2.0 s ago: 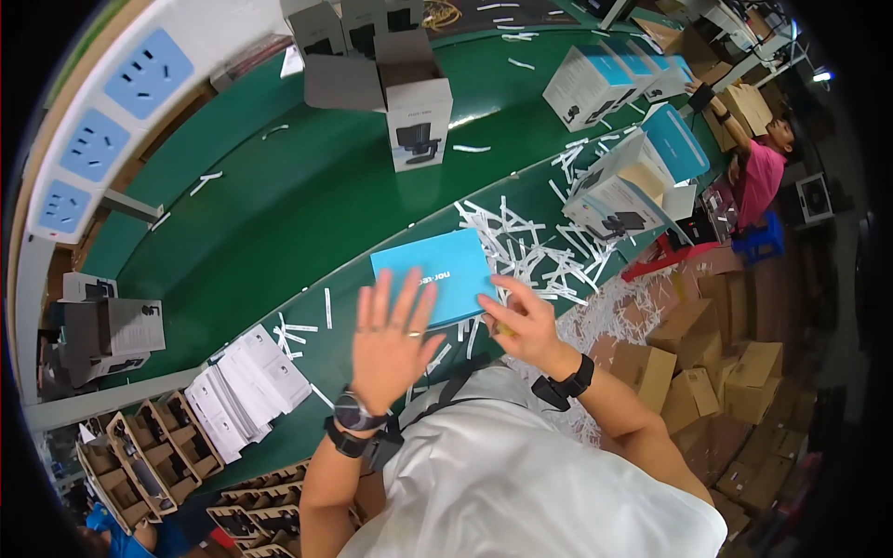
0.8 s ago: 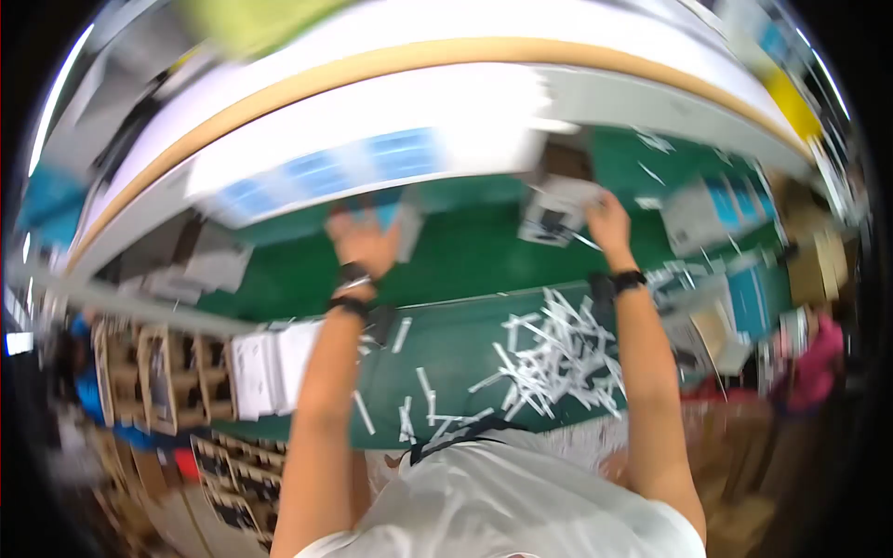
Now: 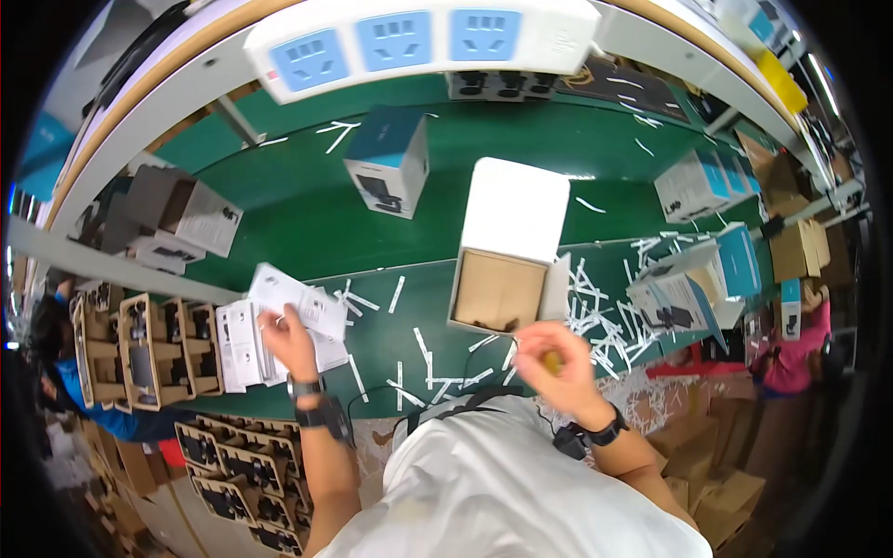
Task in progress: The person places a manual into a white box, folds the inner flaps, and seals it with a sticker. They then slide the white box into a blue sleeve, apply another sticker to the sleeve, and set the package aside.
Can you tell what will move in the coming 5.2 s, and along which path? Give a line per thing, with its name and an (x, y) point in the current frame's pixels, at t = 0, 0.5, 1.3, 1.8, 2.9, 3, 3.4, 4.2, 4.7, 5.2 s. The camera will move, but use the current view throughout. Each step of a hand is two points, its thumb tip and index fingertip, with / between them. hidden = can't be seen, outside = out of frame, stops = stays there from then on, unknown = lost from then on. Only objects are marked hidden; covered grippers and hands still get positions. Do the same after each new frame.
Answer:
white product box with blue lid: (502, 286) (502, 286) (497, 285) (499, 287) (496, 287) (495, 287) (493, 287) (497, 292) (493, 302) (490, 299)
white paper manual: (297, 303) (426, 294) hidden hidden hidden hidden hidden hidden hidden hidden
small yellow pick tool: (553, 361) (555, 336) (558, 304) (563, 291) (565, 284) (566, 282) (511, 271) (573, 244) (494, 313) (486, 329)
left hand: (285, 310)/(281, 305) (434, 312)/(426, 307) (495, 341)/(514, 301) (497, 342)/(515, 304) unknown
right hand: (517, 358)/(517, 334) (552, 355)/(548, 347) (547, 297)/(548, 285) (554, 280)/(559, 278) (552, 271)/(559, 274) (552, 271)/(559, 274) (491, 263)/(501, 261) (606, 199)/(552, 213) (472, 312)/(484, 305) (461, 344)/(471, 327)

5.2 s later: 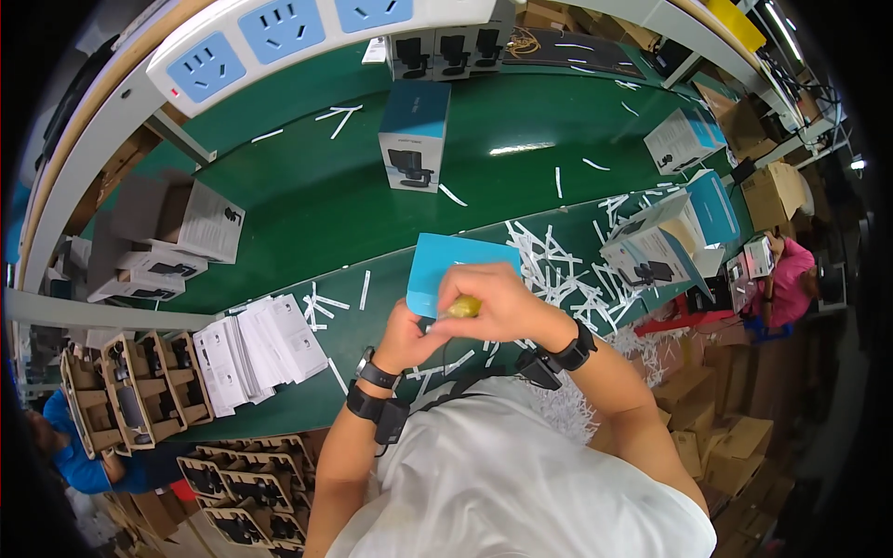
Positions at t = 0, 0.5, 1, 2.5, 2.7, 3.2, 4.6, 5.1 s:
white product box with blue lid: (463, 276) (464, 279) (473, 279) (421, 181) (403, 151) (407, 139) stops
white product box with blue lid: (653, 247) (653, 247) (653, 247) (653, 247) (653, 247) (609, 271) (429, 274) (437, 279)
white paper manual: hidden hidden hidden hidden hidden (288, 335) (381, 310) hidden
small yellow pick tool: (463, 307) (546, 326) (540, 325) hidden hidden hidden (489, 306) (543, 307)
left hand: (456, 329)/(457, 311) (440, 323)/(439, 296) (446, 332)/(451, 301) (423, 224)/(391, 171) (394, 170)/(358, 140) (338, 276)/(306, 262) (390, 319)/(397, 291) (401, 324)/(354, 274)
right hand: (440, 326)/(448, 307) (516, 329)/(525, 291) (511, 316)/(518, 300) (562, 323)/(567, 309) (660, 321)/(677, 318) (660, 247)/(662, 239) (470, 296)/(483, 292) (512, 305)/(503, 287)

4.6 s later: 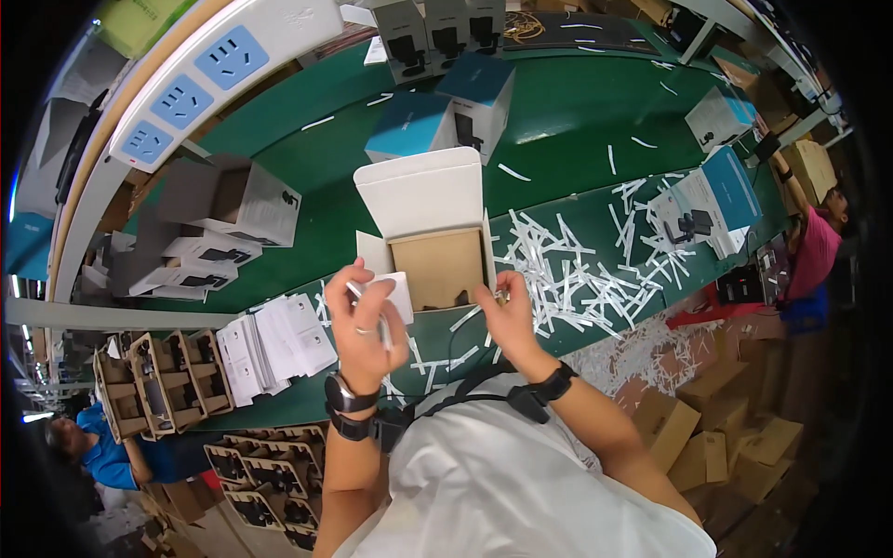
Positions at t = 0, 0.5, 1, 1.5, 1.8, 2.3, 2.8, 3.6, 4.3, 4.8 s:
white product box with blue lid: (437, 265) (439, 270) (432, 273) (426, 270) (426, 272) (430, 270) (406, 287) (405, 294) (398, 295) (394, 289)
small yellow pick tool: (500, 297) (551, 299) (513, 263) (482, 266) (446, 269) (386, 275) hidden hidden hidden (554, 304)
left hand: (380, 309)/(383, 283) (405, 314)/(357, 266) (453, 321)/(457, 278) (448, 322)/(450, 281) (455, 320)/(452, 296) (456, 328)/(453, 294) (426, 341)/(426, 302) (417, 345)/(415, 321) (411, 341)/(410, 314) (400, 330)/(369, 289)
right hand: (480, 286)/(494, 283) (519, 296)/(510, 277) (500, 259)/(502, 248) (459, 259)/(473, 254) (402, 255)/(408, 249) (373, 278)/(384, 265) (430, 282)/(430, 277) (392, 327)/(378, 309) (381, 326)/(362, 305) (544, 304)/(553, 277)

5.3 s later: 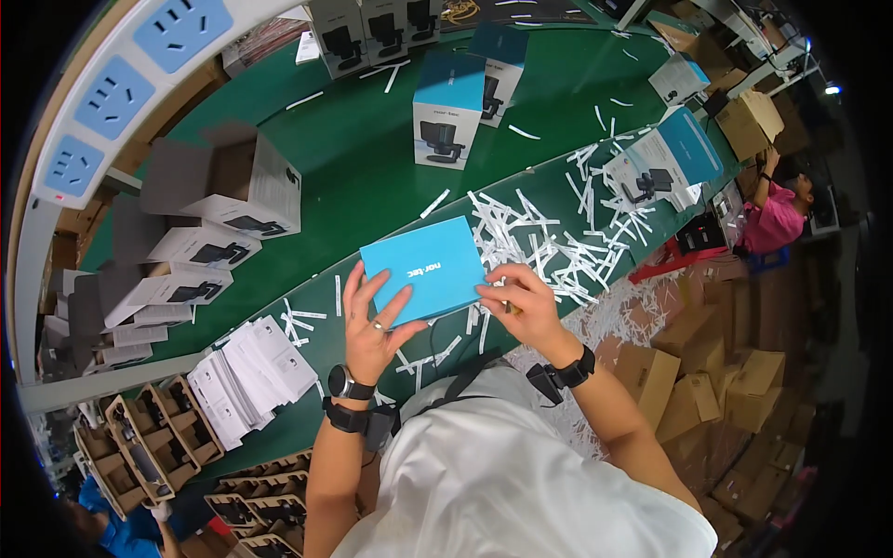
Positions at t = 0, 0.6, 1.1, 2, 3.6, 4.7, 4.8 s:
white product box with blue lid: (424, 272) (415, 263) (399, 153) (369, 106) stops
white product box with blue lid: (255, 181) (255, 181) (255, 181) (384, 245) (358, 286) stops
small yellow pick tool: (507, 304) (476, 289) (510, 313) hidden (489, 281) (399, 272) (393, 277)
left hand: (419, 322)/(407, 289) (421, 322)/(423, 287) (391, 209)/(352, 156) (395, 319)/(394, 312) (338, 330)/(274, 310) (400, 327)/(387, 297) (400, 326)/(387, 306)
right hand: (485, 301)/(479, 289) (448, 316)/(441, 255) (494, 294)/(493, 273) (438, 254)/(444, 227) (463, 288)/(454, 271) (372, 273)/(384, 262) (327, 283)/(336, 267)

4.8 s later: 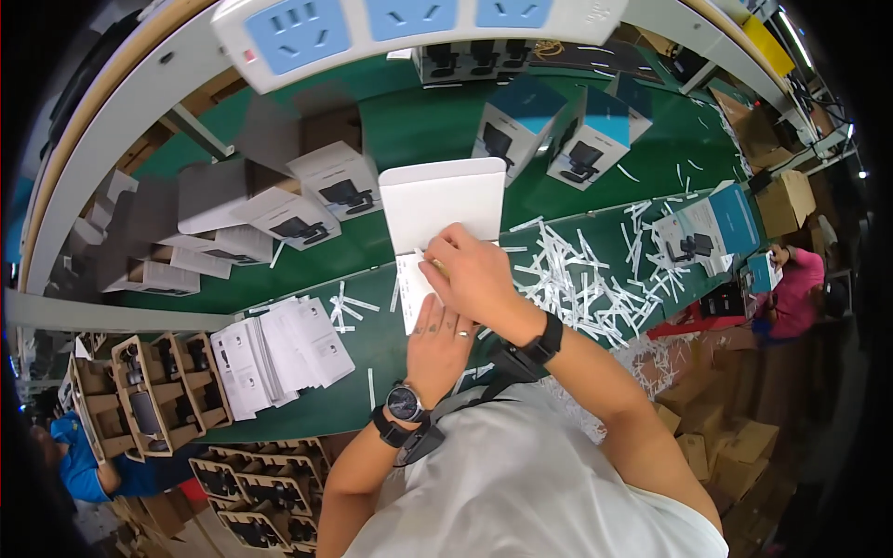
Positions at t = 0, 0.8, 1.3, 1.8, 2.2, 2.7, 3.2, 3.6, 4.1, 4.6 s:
white product box with blue lid: (446, 279) (438, 295) (429, 302) (422, 296) (419, 300) (417, 293) (492, 153) (504, 137) stops
white product box with blue lid: (336, 170) (336, 170) (336, 170) (336, 170) (336, 170) (336, 170) (394, 173) (434, 220) (423, 299) (423, 296)
white paper manual: hidden hidden hidden hidden hidden hidden hidden (278, 331) (287, 343) (361, 335)
small yellow pick tool: (489, 279) (454, 299) (423, 321) (529, 319) (482, 349) (470, 303) (528, 186) (515, 240) hidden hidden
left hand: (472, 325)/(467, 304) (457, 348)/(447, 307) (441, 348)/(436, 323) (425, 336)/(400, 297) (416, 348)/(412, 308) (428, 345)/(435, 306) (368, 194)/(371, 147) (372, 285)/(396, 267) (288, 337)/(271, 339) (374, 342)/(365, 349)
right hand: (424, 270)/(437, 258) (435, 303)/(430, 292) (412, 334)/(418, 320) (497, 321)/(504, 287) (470, 341)/(464, 322) (449, 338)/(441, 280) (488, 185)/(515, 146) (486, 243)/(507, 202) (475, 321)/(483, 284) (519, 327)/(519, 310)

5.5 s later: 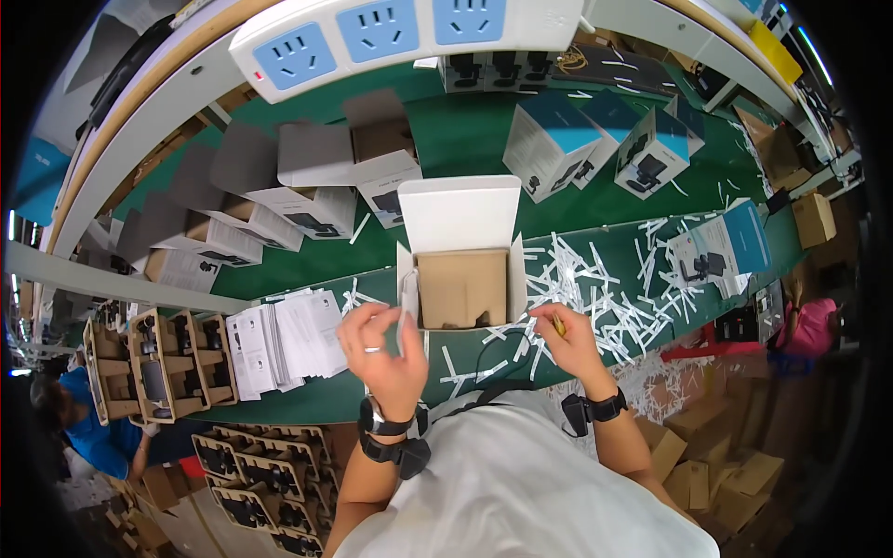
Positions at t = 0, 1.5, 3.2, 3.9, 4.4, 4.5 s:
white product box with blue lid: (462, 285) (466, 289) (452, 308) (443, 301) stops
small yellow pick tool: (558, 325) (540, 290) (457, 310) (486, 303) (503, 347) (504, 349)
left hand: (407, 320)/(401, 310) (480, 339)/(483, 294) (460, 352)/(452, 326) (451, 335)/(430, 306) (434, 344)/(424, 316) (429, 347)/(423, 316)
right hand: (540, 321)/(533, 314) (522, 286)/(523, 275) (446, 320)/(455, 306) (480, 300)/(489, 296) (485, 347)/(483, 324) (486, 346)/(482, 326)

